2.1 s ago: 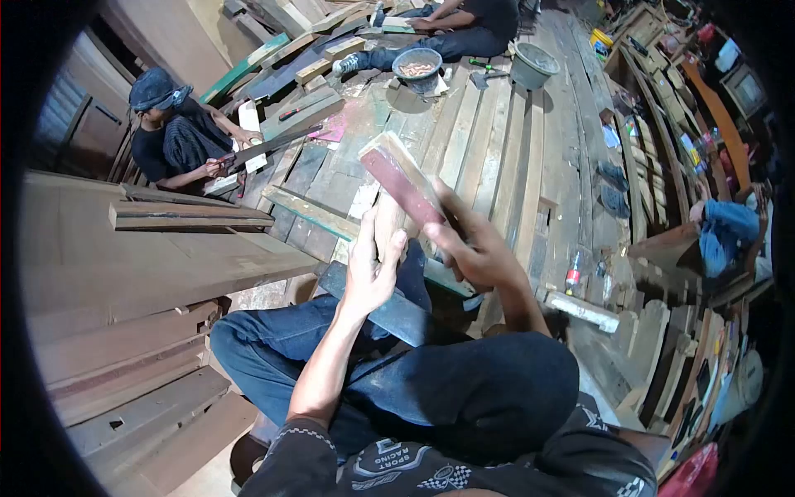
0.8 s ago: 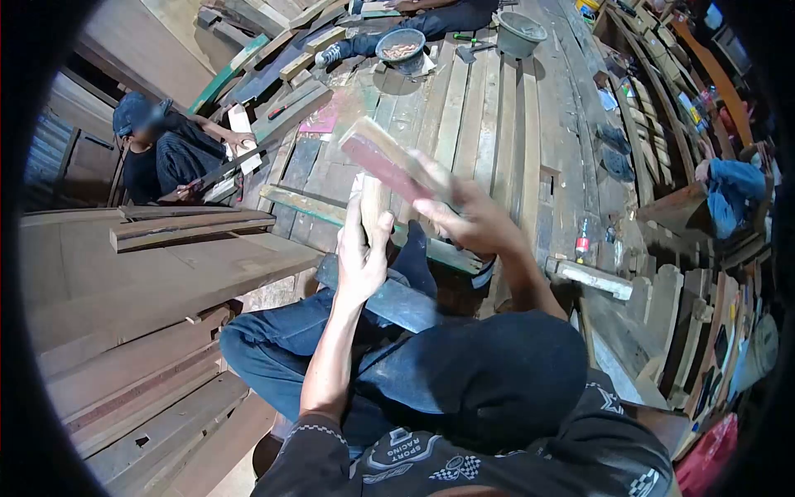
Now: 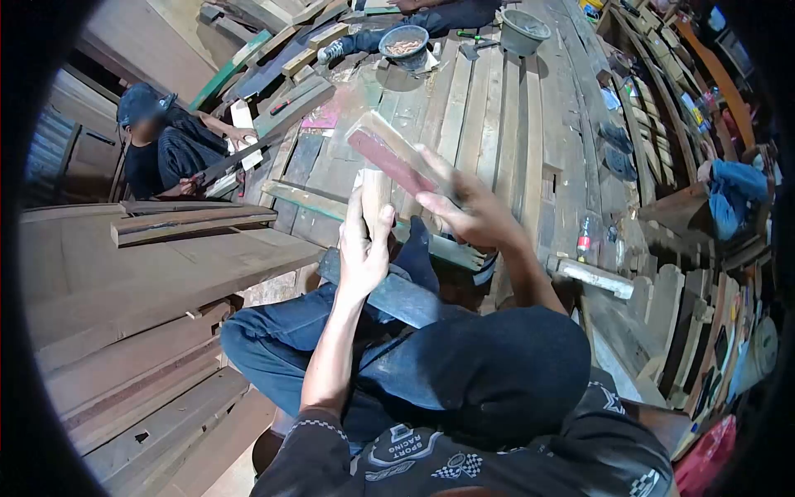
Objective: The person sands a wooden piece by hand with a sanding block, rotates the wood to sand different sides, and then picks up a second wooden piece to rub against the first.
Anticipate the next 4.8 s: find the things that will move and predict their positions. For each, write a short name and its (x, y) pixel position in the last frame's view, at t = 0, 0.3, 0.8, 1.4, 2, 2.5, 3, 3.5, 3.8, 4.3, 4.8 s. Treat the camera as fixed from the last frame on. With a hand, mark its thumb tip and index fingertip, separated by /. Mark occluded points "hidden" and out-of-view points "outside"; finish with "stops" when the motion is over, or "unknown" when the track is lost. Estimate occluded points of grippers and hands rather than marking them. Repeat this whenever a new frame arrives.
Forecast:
left hand: (383, 208)/(373, 185) (388, 207)/(373, 181) (383, 210)/(379, 190) (386, 214)/(365, 187) (368, 208)/(361, 185) (382, 208)/(360, 182) (388, 211)/(357, 181) (391, 212)/(362, 187) stops
right hand: (418, 207)/(421, 165) (418, 206)/(418, 144) (426, 186)/(428, 144) (421, 193)/(420, 147) (415, 194)/(415, 150) (415, 199)/(410, 155) (415, 195)/(414, 148) (420, 191)/(419, 148) (427, 191)/(423, 147) (432, 194)/(428, 152) (428, 204)/(420, 160)

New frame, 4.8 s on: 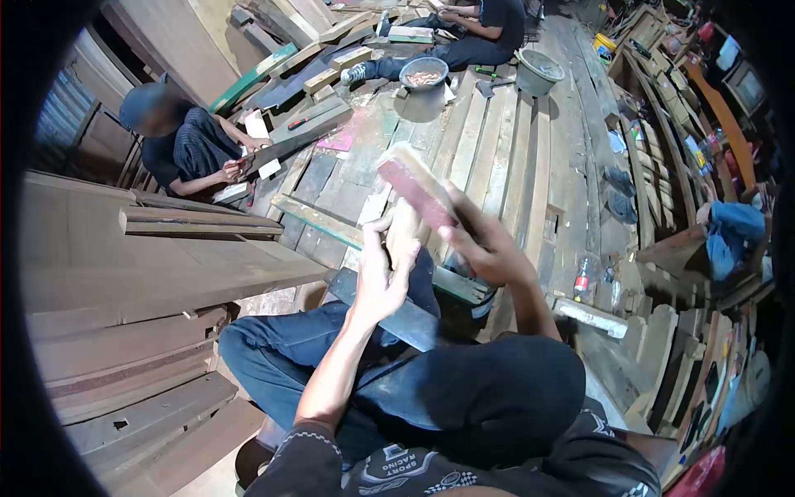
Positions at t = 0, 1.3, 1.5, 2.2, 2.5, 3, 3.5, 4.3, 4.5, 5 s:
wooden sanding block with red sandpaper: (426, 199) (435, 195) (434, 192) (462, 188) (468, 182) (471, 179) (481, 177) (490, 179) (482, 181) (503, 186)
small pale wooden piece: (404, 230) (408, 234) (408, 237) (408, 234) (419, 238) (424, 239) (429, 236) (431, 231) (425, 229) (407, 221)
left hand: (414, 242)/(390, 217) (416, 248)/(392, 219) (419, 250)/(394, 219) (420, 243)/(401, 216) (429, 249)/(413, 222) (433, 256)/(418, 226) (433, 251)/(418, 221) (434, 250)/(425, 234) (427, 248)/(419, 237) (414, 238)/(403, 228)
right hand: (446, 236)/(441, 194) (449, 227)/(449, 183) (446, 223)/(444, 183) (450, 213)/(456, 168) (444, 213)/(460, 174) (447, 217)/(461, 183) (454, 207)/(470, 174) (466, 206)/(478, 174) (470, 199)/(470, 181) (500, 191)/(491, 189)

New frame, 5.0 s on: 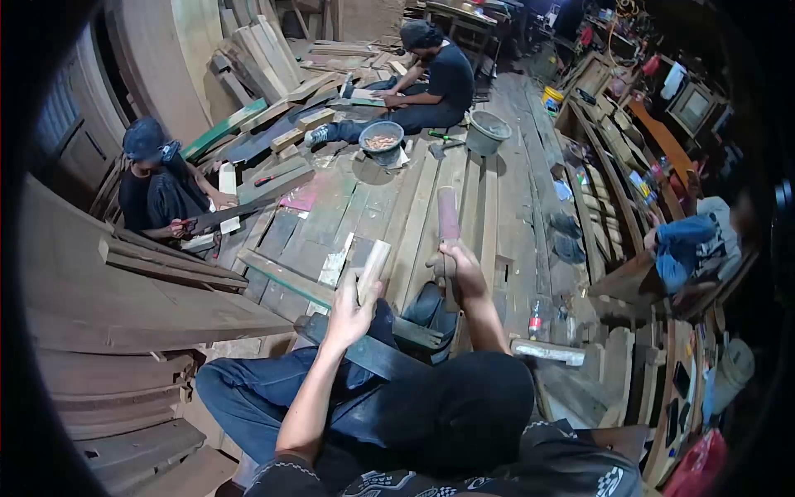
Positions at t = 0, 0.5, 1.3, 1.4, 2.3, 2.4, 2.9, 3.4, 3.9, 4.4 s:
wooden sanding block with red sandpaper: (448, 239) (425, 249) (423, 241) (416, 246) (407, 248) (407, 248) (379, 265) (392, 247) (387, 259) (388, 255)
small pale wooden piece: (371, 270) (365, 269) (372, 263) (371, 265) (373, 270) (373, 273) (354, 275) (370, 273) stops
left hand: (377, 283)/(368, 276) (375, 279)/(359, 277) (370, 278)/(367, 278) (373, 281)/(368, 278) (380, 279)/(369, 273) (383, 282)/(373, 277) (366, 273)/(352, 258) (379, 280)/(367, 262) stops
right hand: (446, 243)/(439, 242) (425, 261)/(428, 240) (421, 256)/(419, 240) (418, 258)/(418, 236) (414, 266)/(414, 226) (416, 273)/(415, 234) (397, 290)/(391, 254) (402, 275)/(406, 230) (401, 285)/(400, 238) (404, 281)/(400, 243)

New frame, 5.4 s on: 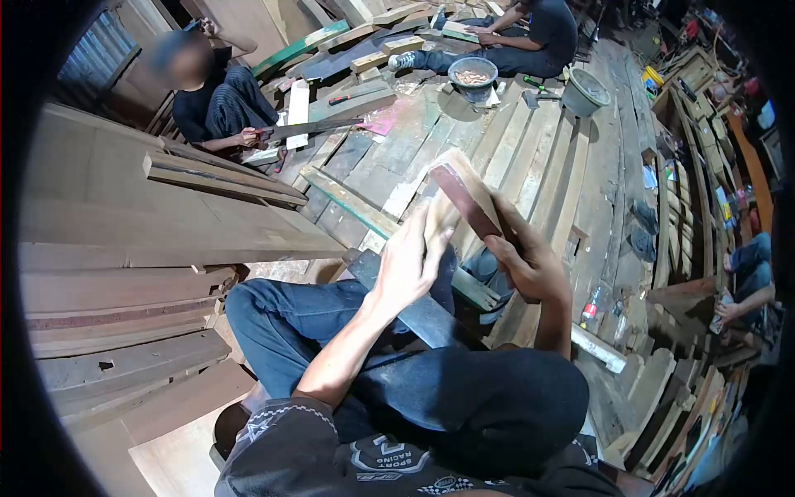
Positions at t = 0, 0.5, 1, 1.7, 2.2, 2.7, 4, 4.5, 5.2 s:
wooden sanding block with red sandpaper: (475, 206) (481, 202) (491, 197) (504, 194) (498, 195) (490, 208) (503, 197) (516, 191) (533, 186)
small pale wooden piece: (440, 221) (447, 223) (456, 234) (437, 222) (437, 215) (431, 212) (457, 229) (474, 250) (473, 239)
left hand: (448, 237)/(433, 203) (451, 241)/(435, 206) (462, 253)/(449, 218) (439, 235)/(432, 205) (440, 228)/(430, 196) (432, 224)/(426, 191) (460, 241)/(458, 212) (459, 240)/(468, 234) (475, 257)/(468, 235)
right hand: (491, 240)/(492, 197) (494, 236)/(498, 197) (503, 234)/(501, 192) (507, 227)/(504, 194) (502, 226)/(503, 202) (488, 244)/(492, 186) (500, 222)/(510, 185) (494, 232)/(524, 183) (501, 217)/(526, 185)

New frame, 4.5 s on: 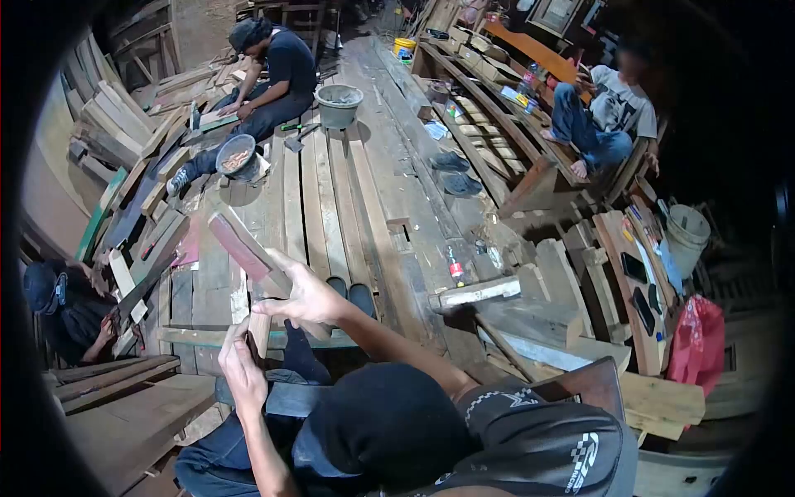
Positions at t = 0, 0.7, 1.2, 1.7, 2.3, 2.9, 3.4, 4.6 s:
wooden sanding block with red sandpaper: (257, 265) (265, 251) (253, 263) (247, 267) (255, 264) (255, 264) (267, 252) (269, 253)
small pale wooden piece: (258, 331) (257, 321) (245, 323) (224, 321) (242, 325) (250, 330) (253, 316) (252, 322)
left hand: (237, 335)/(251, 321) (267, 334)/(253, 321) (255, 331)/(247, 327) (240, 328)/(228, 324) (235, 329)/(245, 319) (260, 337)/(255, 324) (254, 332)/(253, 321) (264, 336)/(250, 328)
right hand: (257, 310)/(266, 249) (257, 294)/(263, 252) (255, 298)/(254, 252) (257, 300)/(254, 264) (253, 302)/(260, 264) (255, 305)/(258, 274) (260, 290)/(260, 256) (258, 288)/(266, 256)

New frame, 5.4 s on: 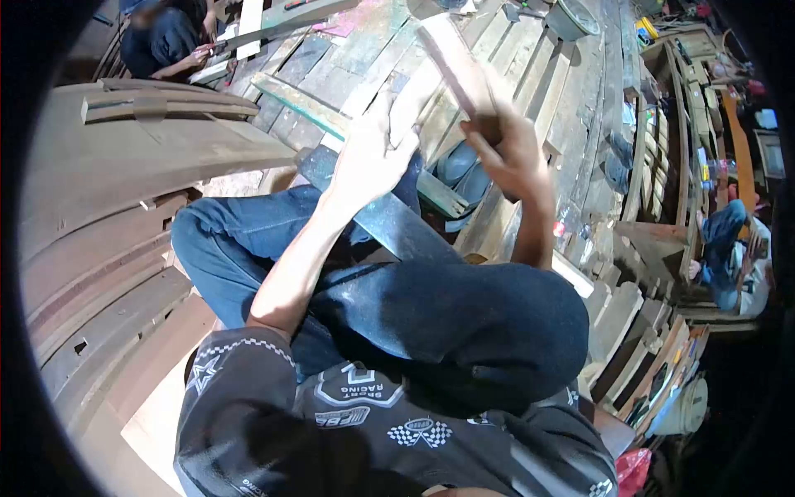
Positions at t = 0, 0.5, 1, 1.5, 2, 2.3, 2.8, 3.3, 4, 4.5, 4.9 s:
wooden sanding block with red sandpaper: (463, 82) (452, 94) (468, 89) (474, 78) (443, 97) (441, 97) (480, 72) (433, 94) (491, 76) (529, 80) (522, 81)
small pale wooden piece: (411, 102) (410, 114) (412, 105) (422, 104) (407, 122) (405, 120) (417, 98) (407, 110) (421, 100) stops
left hand: (413, 134)/(397, 107) (412, 133)/(405, 107) (415, 129)/(407, 103) (416, 136)/(407, 105) (416, 135)/(408, 103) (412, 137)/(405, 101) (413, 134)/(411, 102) (415, 129)/(406, 107) (419, 130)/(408, 117) (420, 114)/(407, 118) (414, 105)/(411, 117)
right hand: (463, 135)/(469, 110) (462, 148)/(476, 132) (474, 132)/(476, 92) (475, 127)/(483, 86) (472, 137)/(473, 109) (462, 132)/(467, 117) (483, 128)/(495, 92) (460, 148)/(471, 125) (495, 129)/(507, 88) (516, 110)/(555, 75) (513, 108)/(524, 96)

